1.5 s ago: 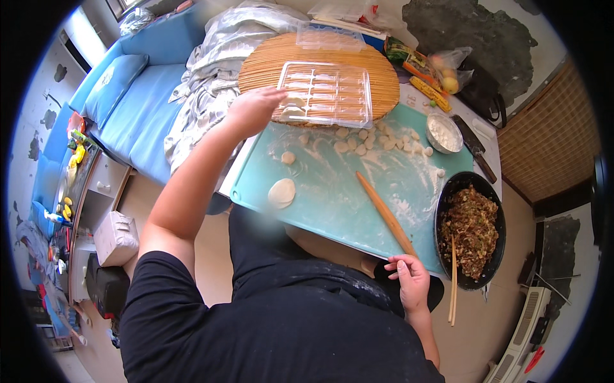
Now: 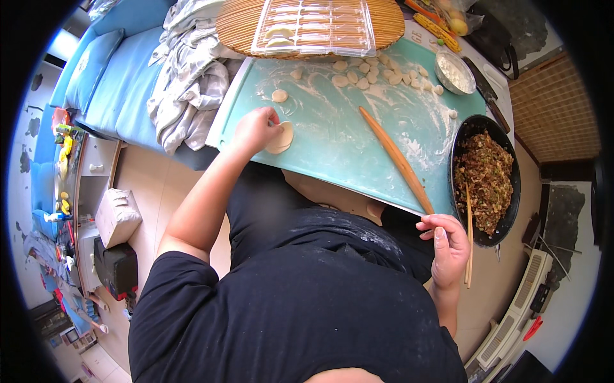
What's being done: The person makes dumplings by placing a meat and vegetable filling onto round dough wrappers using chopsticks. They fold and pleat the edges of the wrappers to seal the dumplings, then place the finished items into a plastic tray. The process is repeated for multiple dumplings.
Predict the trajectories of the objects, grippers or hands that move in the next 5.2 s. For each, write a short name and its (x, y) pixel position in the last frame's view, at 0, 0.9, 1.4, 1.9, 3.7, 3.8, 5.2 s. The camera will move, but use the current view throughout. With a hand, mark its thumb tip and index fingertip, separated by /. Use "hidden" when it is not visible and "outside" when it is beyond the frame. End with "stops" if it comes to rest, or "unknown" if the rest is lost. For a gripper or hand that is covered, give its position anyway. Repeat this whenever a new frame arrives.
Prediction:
round dough wrapper: (280, 137) (385, 177) (394, 189) (406, 202) (440, 197) (442, 198) (465, 193)
pair of wooden chopsticks: (469, 236) (469, 236) (469, 236) (469, 236) (505, 229) (502, 224) (498, 239)
left hand: (281, 129)/(274, 121) (372, 151)/(374, 152) (381, 165)/(382, 164) (390, 182)/(395, 186) (420, 180)/(416, 186) (421, 181)/(417, 187) (450, 181)/(454, 182)

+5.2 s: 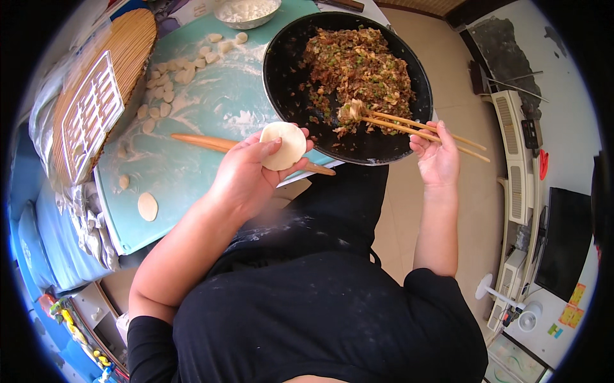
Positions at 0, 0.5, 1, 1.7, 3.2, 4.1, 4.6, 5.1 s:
round dough wrapper: (282, 146) (293, 138) (320, 117) (312, 121) (308, 158) (257, 150) (249, 163) (238, 165)
pair of wooden chopsticks: (422, 131) (424, 131) (361, 205) (408, 153) (416, 129) (415, 194) (363, 217) (361, 213)
left hand: (279, 135)/(295, 125) (284, 121)/(305, 119) (290, 91)/(331, 98) (283, 95)/(325, 96) (279, 116)/(332, 138) (225, 129)/(267, 125) (214, 146)/(256, 136) (201, 146)/(249, 135)
right hand: (442, 124)/(429, 124) (449, 126)/(434, 124) (351, 213)/(357, 196) (457, 156)/(435, 147) (467, 102)/(444, 110) (403, 182)/(404, 176) (367, 254)/(357, 215) (373, 250)/(360, 212)

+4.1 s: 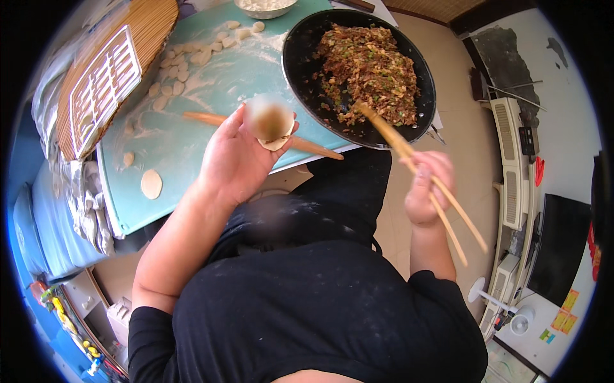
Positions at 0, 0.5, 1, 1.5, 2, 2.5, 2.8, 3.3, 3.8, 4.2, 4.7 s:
round dough wrapper: (272, 127) (266, 137) (256, 137) (257, 147) (258, 153) (262, 163) (257, 160) (260, 162) (256, 162) (257, 162) (248, 154)
pair of wooden chopsticks: (420, 177) (371, 193) (367, 190) (369, 127) (362, 132) (357, 118) (350, 132) (356, 130) (367, 128) (363, 131) (366, 146)
left hand: (244, 104)/(283, 105) (234, 118)/(275, 112) (221, 117)/(269, 110) (220, 123)/(269, 118) (220, 126)/(274, 126) (220, 130)/(281, 135) (209, 127)/(274, 131) (211, 127)/(278, 132) (206, 127)/(274, 131) (207, 129)/(273, 130) (199, 127)/(262, 120)
right hand: (411, 163)/(412, 156) (387, 217)/(375, 183) (392, 212)/(378, 179) (431, 105)/(404, 111) (417, 92)/(390, 105) (425, 82)/(395, 90) (398, 123)/(393, 114) (398, 141)/(403, 123) (410, 143)/(419, 126) (405, 146)/(415, 133) (403, 171)/(420, 170)

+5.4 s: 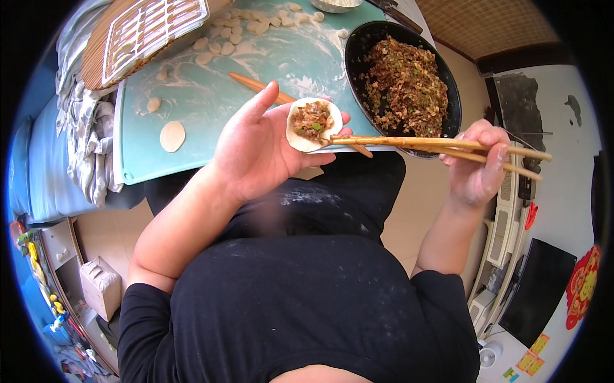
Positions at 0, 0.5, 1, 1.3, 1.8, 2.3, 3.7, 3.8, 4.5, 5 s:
round dough wrapper: (313, 124) (320, 143) (318, 139) (318, 137) (307, 121) (305, 122) (295, 114) (294, 115) (290, 131) (309, 140)
pair of wooden chopsticks: (437, 146) (432, 131) (419, 125) (418, 117) (405, 124) (408, 130) (404, 134) (396, 135) (430, 157) (425, 150)
left hand: (272, 80)/(333, 99) (285, 92)/(344, 121) unknown
right hand: (506, 154)/(482, 140) (492, 112)/(469, 113) (473, 100)/(453, 103) (469, 100)/(451, 102) (457, 121)/(440, 117) (457, 124)/(439, 121) (447, 137)/(428, 129) (449, 138)/(431, 129) (434, 152)/(431, 162) (330, 171)/(334, 156)

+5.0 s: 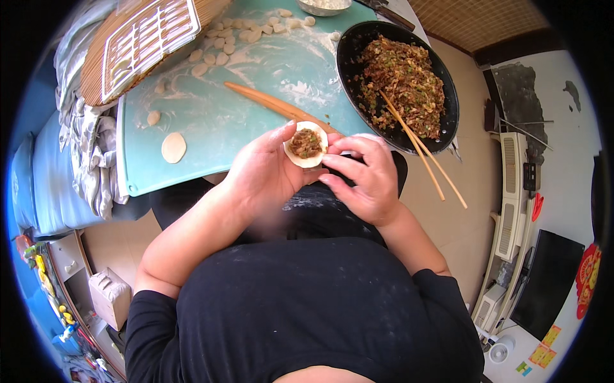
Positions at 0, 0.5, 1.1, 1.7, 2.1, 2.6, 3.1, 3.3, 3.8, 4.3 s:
round dough wrapper: (306, 145) (301, 151) (306, 158) (305, 175) (302, 175) (312, 161) (306, 150) (302, 146) (301, 148) (308, 156)
left hand: (291, 121)/(324, 128) (295, 126)/(323, 131) (314, 153)/(327, 136) (322, 187)/(328, 127) (319, 188)/(329, 127) (313, 179)/(316, 140) (305, 174)/(305, 129) (303, 169)/(302, 126) (303, 169)/(302, 130) (308, 172)/(309, 134)
right hand: (329, 175)/(331, 160) (316, 175)/(310, 169) (320, 170)/(324, 163) (323, 179)/(325, 159) (325, 179)/(325, 167) (354, 153)/(354, 135) (327, 170)/(330, 151) (322, 164)/(328, 150) (323, 164)/(330, 148) (333, 157)/(332, 146)

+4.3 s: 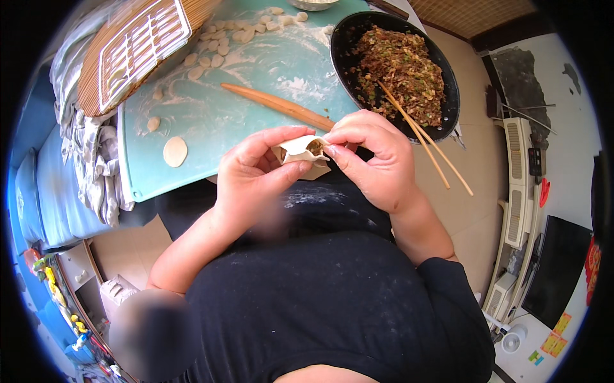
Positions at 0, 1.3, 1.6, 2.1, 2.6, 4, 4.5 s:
round dough wrapper: (304, 150) (299, 154) (304, 153) (311, 142) (317, 139) stops
left hand: (305, 167)/(304, 128) (311, 167)/(307, 135) (312, 169)/(307, 136) (303, 162)/(300, 130) (290, 137)/(294, 143) (296, 153)/(293, 137) (295, 152)/(292, 142)
right hand: (330, 150)/(327, 139) (319, 152)/(315, 138) (315, 153)/(311, 134) (327, 146)/(326, 127) (320, 154)/(328, 128) (319, 153)/(323, 132) (315, 155)/(320, 133)

